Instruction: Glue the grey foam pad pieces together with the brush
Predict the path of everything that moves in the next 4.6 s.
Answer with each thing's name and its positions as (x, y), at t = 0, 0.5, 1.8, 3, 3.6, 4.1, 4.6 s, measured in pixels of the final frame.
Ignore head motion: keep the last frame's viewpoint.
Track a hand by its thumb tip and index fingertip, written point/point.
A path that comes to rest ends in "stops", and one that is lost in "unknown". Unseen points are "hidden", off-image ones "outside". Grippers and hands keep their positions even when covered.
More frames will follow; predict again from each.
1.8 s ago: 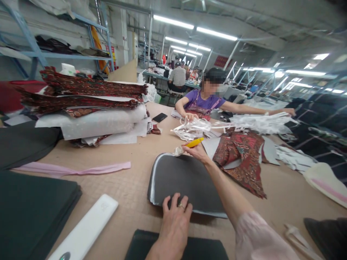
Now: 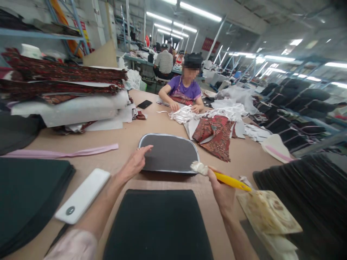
yellow-handled glue brush: (221, 177) (169, 169) hidden (268, 253) outside outside outside
grey foam pad piece: (168, 153) (168, 153) (170, 152) (202, 182) (205, 188) (179, 228) (171, 227)
left hand: (145, 157)/(155, 147) (136, 162)/(147, 149) (137, 164)/(150, 154) (127, 222)/(129, 183) outside outside/(116, 221) (125, 255)/(114, 211)
right hand: (209, 170)/(208, 168) (162, 170)/(161, 169) unknown

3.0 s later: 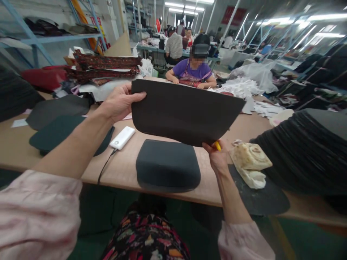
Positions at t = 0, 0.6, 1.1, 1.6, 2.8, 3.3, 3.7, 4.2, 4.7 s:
yellow-handled glue brush: (218, 145) (226, 158) (213, 168) (208, 167) (203, 165) (203, 164) (202, 164) (202, 164) (207, 163)
grey foam pad piece: (184, 112) (190, 125) (173, 145) (171, 153) stops
left hand: (146, 93)/(146, 87) (155, 166)/(159, 162) (141, 151)/(141, 137) (146, 158)/(139, 141) (146, 156)/(140, 140) (144, 158)/(136, 142) (145, 159)/(137, 142) (145, 159)/(140, 142) (146, 157)/(141, 141)
right hand: (204, 143)/(210, 139) (210, 151)/(216, 143) (200, 166)/(205, 160) (197, 169)/(203, 159) (194, 167)/(201, 157) (194, 166)/(201, 156) (194, 167)/(200, 156) (194, 168)/(200, 155) (199, 166)/(204, 156)

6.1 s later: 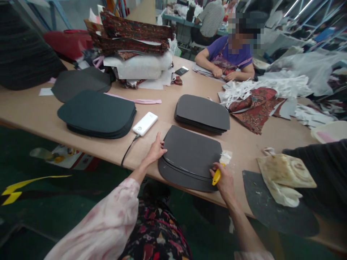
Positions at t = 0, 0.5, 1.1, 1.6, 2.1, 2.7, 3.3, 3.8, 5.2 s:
yellow-handled glue brush: (221, 169) (220, 169) (220, 169) (220, 169) (219, 169) (207, 169) (218, 173) (225, 178) (227, 178)
grey foam pad piece: (192, 152) (191, 154) (190, 153) (191, 152) (191, 156) (191, 159) (188, 158) (192, 157) (200, 155)
left hand: (167, 151)/(159, 132) (166, 151)/(159, 134) (166, 152)/(160, 134) (166, 152)/(162, 134) (168, 156)/(179, 148) (176, 161)/(180, 150) (192, 149)/(196, 144) (215, 148)/(215, 147) (216, 146)/(216, 146)
right hand: (212, 169)/(213, 165) (209, 170)/(213, 167) (209, 170)/(213, 166) (209, 170)/(212, 166) (211, 171)/(211, 166) (199, 170)/(200, 164) (209, 171)/(210, 165) (216, 176)/(219, 168) (219, 174)/(221, 169)

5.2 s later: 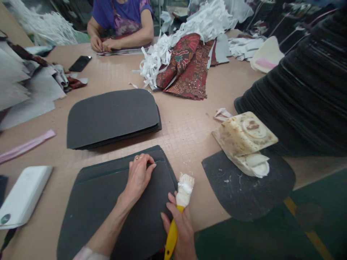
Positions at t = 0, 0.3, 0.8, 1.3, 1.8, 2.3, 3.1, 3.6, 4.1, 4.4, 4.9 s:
yellow-handled glue brush: (178, 214) (181, 218) (81, 198) (94, 194) (94, 194) (92, 195) (88, 197) (89, 196) (90, 186) (86, 188) (83, 194)
grey foam pad piece: (119, 214) (113, 225) (98, 236) (99, 236) (92, 236) (84, 236) (80, 238) (84, 237) (83, 237) (74, 239) (70, 245)
left hand: (153, 163)/(153, 164) (141, 181)/(139, 163) (51, 215)/(53, 202) (79, 187)/(77, 175) (78, 188)/(77, 175) (74, 190)/(73, 177) (72, 191)/(72, 181) (75, 189)/(74, 177) (71, 191)/(71, 179) (65, 205)/(63, 188) (71, 214)/(61, 195)
right hand: (167, 214)/(166, 205) (160, 218)/(164, 209) (75, 207)/(71, 201) (91, 201)/(84, 194) (91, 202)/(85, 195) (89, 198)/(89, 189) (90, 200)/(80, 195) (91, 199)/(78, 194) (84, 195)/(87, 183) (82, 195)/(84, 185) (80, 199)/(79, 189)

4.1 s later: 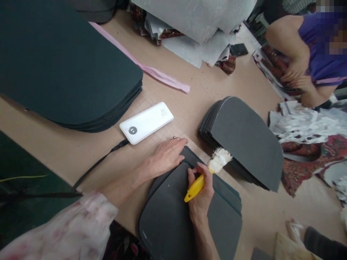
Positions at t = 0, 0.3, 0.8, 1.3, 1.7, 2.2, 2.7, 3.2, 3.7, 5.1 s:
yellow-handled glue brush: (206, 176) (206, 177) (204, 181) (203, 179) (204, 179) (205, 177) (208, 203) (235, 235) (235, 218) (224, 209)
grey foam pad piece: (189, 220) (188, 218) (184, 220) (183, 218) (183, 217) (185, 222) (193, 233) (192, 232) (196, 219) (200, 224)
left hand: (182, 156)/(187, 145) (175, 164)/(184, 149) (169, 173)/(179, 153) (168, 172)/(178, 156) (168, 173)/(179, 156) (173, 172)/(180, 154) (176, 176)/(191, 164) (175, 179)/(193, 174) (182, 173)/(192, 167) (196, 189)/(201, 172)
right hand: (190, 172)/(196, 165) (190, 172)/(196, 166) (188, 175)/(196, 168) (187, 173)/(195, 167) (188, 173)/(196, 167) (188, 173)/(196, 165) (196, 194)/(200, 188) (220, 223)/(225, 214) (225, 213)/(226, 203) (217, 210)/(215, 201)

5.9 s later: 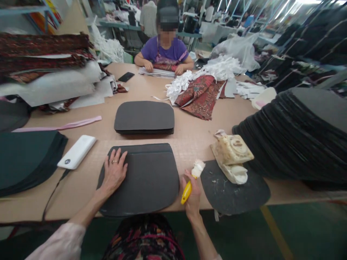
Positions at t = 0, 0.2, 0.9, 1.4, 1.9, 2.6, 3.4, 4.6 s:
yellow-handled glue brush: (191, 182) (197, 186) (200, 192) (202, 197) (202, 196) (192, 195) (181, 189) (174, 165)
left hand: (128, 164)/(129, 154) (152, 169)/(153, 158) (163, 200)/(166, 187) (161, 192)/(162, 192) (163, 192)/(163, 189) (165, 202)/(164, 192) (154, 161)/(155, 156) (126, 165)/(124, 151)
right hand: (183, 180)/(183, 174) (190, 185)/(190, 178) (192, 190)/(191, 183) (196, 195)/(194, 187) (196, 194)/(194, 186) (185, 191)/(184, 183) (172, 189)/(173, 181) (163, 171)/(163, 160)

